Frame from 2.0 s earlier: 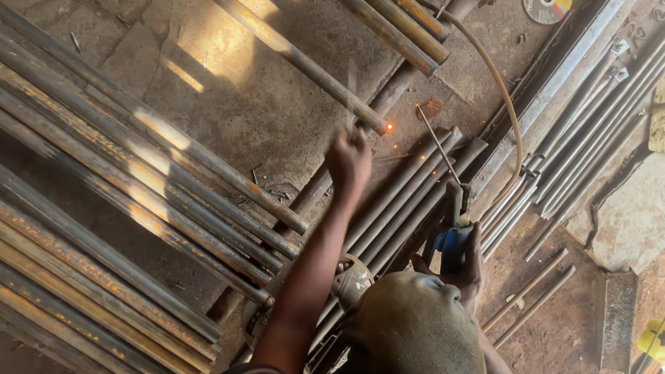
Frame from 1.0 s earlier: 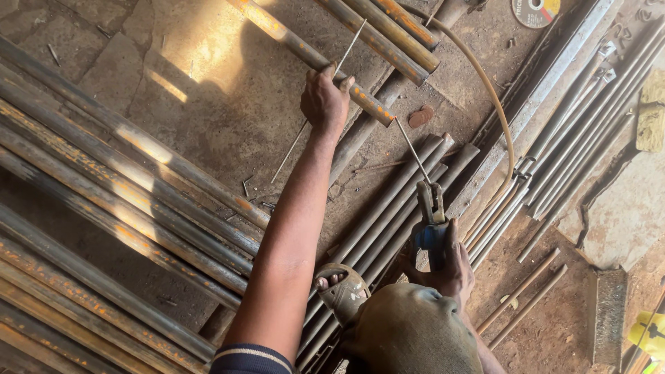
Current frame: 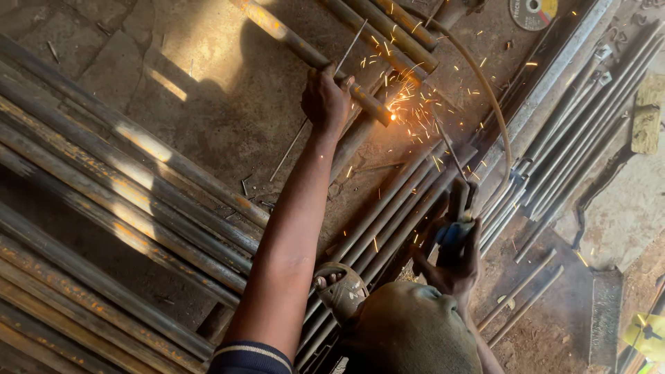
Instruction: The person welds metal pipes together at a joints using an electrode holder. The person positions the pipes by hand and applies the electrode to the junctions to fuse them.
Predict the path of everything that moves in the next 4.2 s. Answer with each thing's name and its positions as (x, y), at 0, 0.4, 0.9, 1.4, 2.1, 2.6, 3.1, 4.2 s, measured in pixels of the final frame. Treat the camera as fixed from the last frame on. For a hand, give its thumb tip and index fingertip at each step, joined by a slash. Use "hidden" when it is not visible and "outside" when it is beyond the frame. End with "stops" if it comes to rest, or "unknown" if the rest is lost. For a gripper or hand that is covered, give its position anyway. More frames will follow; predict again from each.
blue electrode holder: (456, 220) (450, 225) (435, 214) stops
thin metal filler rod: (318, 102) (350, 85) (194, 157) (226, 203) (271, 146) (294, 130) (298, 127) (341, 194)
rusty steel pipe: (310, 56) (329, 52) (353, 46) stops
rusty steel pipe: (137, 139) (137, 139) (137, 139) (129, 132) (232, 84) (268, 72) (271, 71) (265, 76)
small rusty metal disc: hidden hidden hidden hidden (383, 160) (365, 142) (363, 137) (359, 140)
left hand: (350, 81)/(333, 66) (358, 78)/(354, 58) (213, 156)/(194, 171) (246, 181)/(235, 196) (294, 125)/(283, 119) (322, 112)/(307, 97) (325, 108)/(308, 94) (343, 193)/(344, 200)
right hand: (418, 250)/(481, 223) (446, 222)/(458, 211) (422, 181)/(443, 167) (406, 115)/(410, 120) (390, 161)/(388, 154) (370, 152)/(371, 139) (365, 141)/(367, 129) (353, 146)/(360, 132)

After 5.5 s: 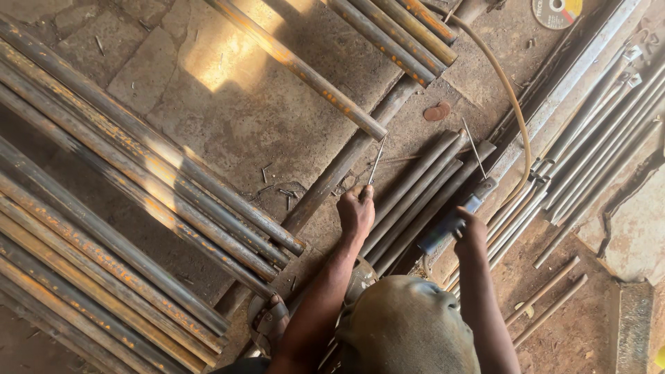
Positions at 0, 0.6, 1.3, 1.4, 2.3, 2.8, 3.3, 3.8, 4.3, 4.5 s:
blue electrode holder: (457, 216) (452, 233) (438, 225) (438, 225) (434, 224) (449, 226) (452, 225) (443, 216) (436, 212) (437, 216)
thin metal filler rod: (368, 187) (366, 188) (367, 187) (367, 187) (368, 187) (368, 187) (326, 124) (326, 104) stops
rusty steel pipe: (297, 66) (297, 66) (297, 66) (297, 66) (297, 66) (297, 66) (309, 72) (322, 61) (324, 64) (312, 55)
left hand: (367, 186)/(371, 191) (366, 186)/(369, 191) (367, 184)/(371, 190) (367, 185)/(371, 190) (367, 187)/(365, 193) (369, 185)/(370, 195) (351, 108)/(337, 91) (359, 85)/(343, 73) stops
right hand: (461, 207)/(459, 208) (479, 241)/(470, 258) (432, 264)/(468, 227) (430, 268)/(468, 228) (430, 258)/(460, 224) (424, 256)/(472, 221) (417, 260)/(488, 226) (433, 251)/(473, 223) (412, 256)/(466, 215) (410, 257)/(468, 215)

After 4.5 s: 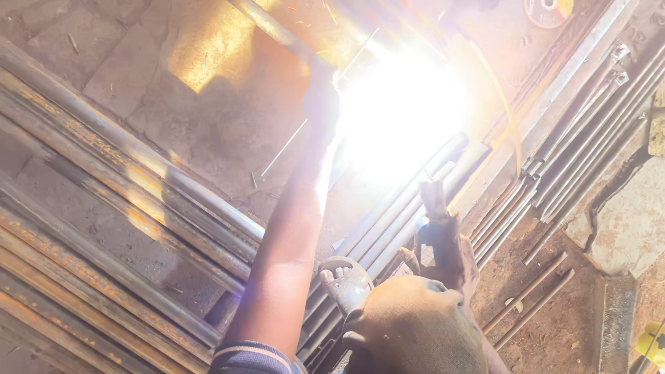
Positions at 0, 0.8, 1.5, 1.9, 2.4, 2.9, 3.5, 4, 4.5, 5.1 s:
blue electrode holder: (436, 220) (439, 217) (457, 203) (437, 195) stops
thin metal filler rod: (318, 104) (317, 101) (348, 79) (196, 180) (171, 228) (228, 178) (268, 144) (283, 137) (307, 106) (318, 97)
rusty steel pipe: (301, 49) (312, 54) (336, 49) (363, 50) stops
rusty steel pipe: (143, 154) (143, 154) (143, 154) (143, 154) (139, 153) (148, 131) (240, 95) (283, 79) (311, 65) (329, 61)
small rusty metal disc: hidden hidden hidden hidden hidden hidden (399, 176) (374, 159) (387, 137) (396, 114)
left hand: (351, 83)/(335, 70) (354, 80)/(335, 66) (362, 78)/(349, 38) (228, 143)/(211, 153) (190, 203)/(158, 202) (250, 163)/(227, 143) (288, 127)/(275, 109) (315, 122)/(306, 107) (346, 99)/(335, 78) (353, 86)/(343, 61)
right hand: (402, 255)/(460, 213) (412, 268)/(461, 222) (462, 191)/(462, 190) (444, 165)/(462, 153) (424, 116)/(416, 115) (435, 132)/(435, 132) (400, 178)/(402, 168) (371, 166)/(377, 151) (381, 143)/(390, 129) (390, 124)/(398, 111)

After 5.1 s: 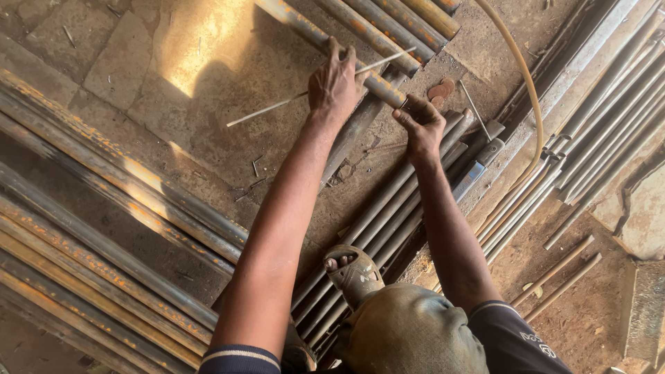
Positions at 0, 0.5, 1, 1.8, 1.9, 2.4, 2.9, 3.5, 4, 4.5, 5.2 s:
blue electrode holder: (469, 180) (469, 180) (469, 180) (459, 191) (470, 200) (458, 223) (440, 215) (440, 213) (440, 213) (438, 211) (457, 211)
thin metal filler rod: (321, 87) (340, 147) (377, 153) (397, 158) stops
left hand: (358, 74)/(346, 47) (349, 148)/(340, 144) (382, 151)/(382, 158) (398, 154)/(402, 165) (398, 155)/(402, 166) (397, 155)/(401, 168) (398, 156)/(402, 167) (399, 157)/(402, 169) (398, 159)/(403, 172) (397, 157)/(397, 169) (396, 155)/(396, 168)
right hand: (397, 114)/(406, 99) (403, 105)/(410, 91) (402, 106)/(409, 94) (462, 181)/(457, 189) (485, 195)/(475, 193) (410, 249)/(484, 216) (405, 247)/(470, 204) (406, 247)/(471, 204) (407, 247)/(468, 204) (406, 244)/(468, 202) (412, 238)/(490, 205)

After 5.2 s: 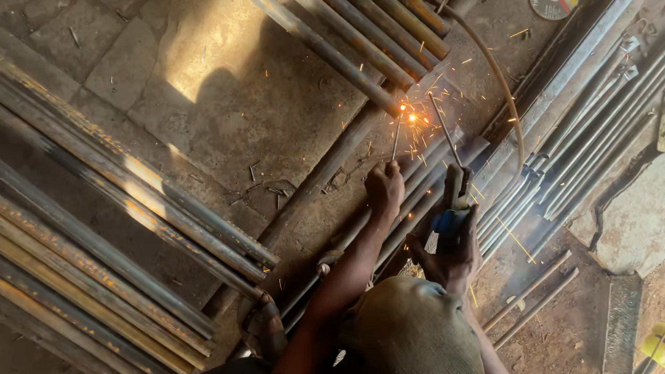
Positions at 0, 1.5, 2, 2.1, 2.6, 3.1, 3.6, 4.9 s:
blue electrode holder: (453, 208) (441, 211) (439, 211) (438, 211) (451, 213) (467, 199) (443, 195) (443, 195)
thin metal filler rod: (393, 161) (333, 82) (334, 86) (334, 85) (332, 88) (326, 89) (317, 76) (248, 146)
rusty steel pipe: (330, 55) (327, 46) (326, 47) (325, 46) (325, 50) (322, 53) (311, 59) (327, 75)
rusty steel pipe: (141, 171) (141, 171) (141, 171) (141, 171) (141, 171) (141, 171) (141, 171) (231, 113)
left hand: (393, 158)/(393, 171) (353, 53)/(335, 64) (357, 54)/(325, 60) (358, 52)/(325, 57) (357, 53)/(327, 64) (346, 50)/(332, 68) (336, 57)/(292, 56) (265, 128)/(251, 119)
right hand: (409, 236)/(483, 203) (406, 247)/(465, 214) (406, 246)/(459, 210) (406, 245)/(461, 209) (416, 239)/(485, 208) (463, 199)/(471, 196) (432, 141)/(444, 131) (384, 187)/(383, 178)

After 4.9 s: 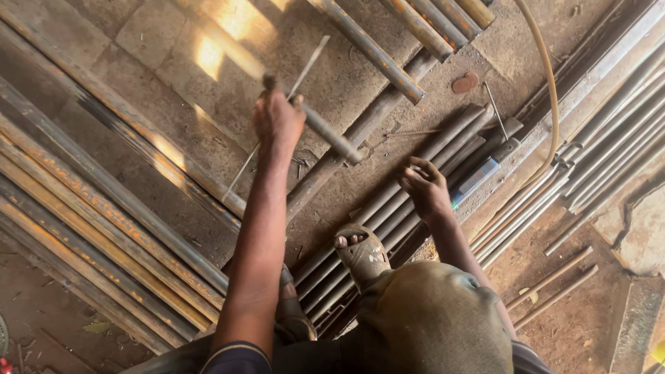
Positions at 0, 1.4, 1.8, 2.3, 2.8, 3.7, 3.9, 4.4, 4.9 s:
blue electrode holder: (478, 178) (478, 178) (478, 178) (478, 178) (478, 178) (509, 231) (460, 231) (443, 226) (443, 225)
thin metal filler rod: (276, 116) (348, 170) (365, 180) (377, 177) stops
rusty steel pipe: (265, 79) (319, 57) (322, 55) (324, 53) (322, 51) (326, 54) stops
small rusty metal disc: (416, 170) (392, 129) (394, 126) stops
left hand: (295, 100)/(281, 88) (349, 172)/(351, 174) (369, 180)/(369, 185) (377, 177)/(380, 179) (376, 176)/(380, 180) (379, 176)/(382, 180) (379, 176)/(384, 183) stops
right hand: (411, 172)/(411, 162) (385, 136)/(393, 124) (386, 133)/(395, 121) (389, 130)/(398, 120) (386, 127)/(397, 114) (508, 242)/(506, 223) (444, 262)/(487, 225) (433, 256)/(468, 221) (439, 249)/(467, 221)

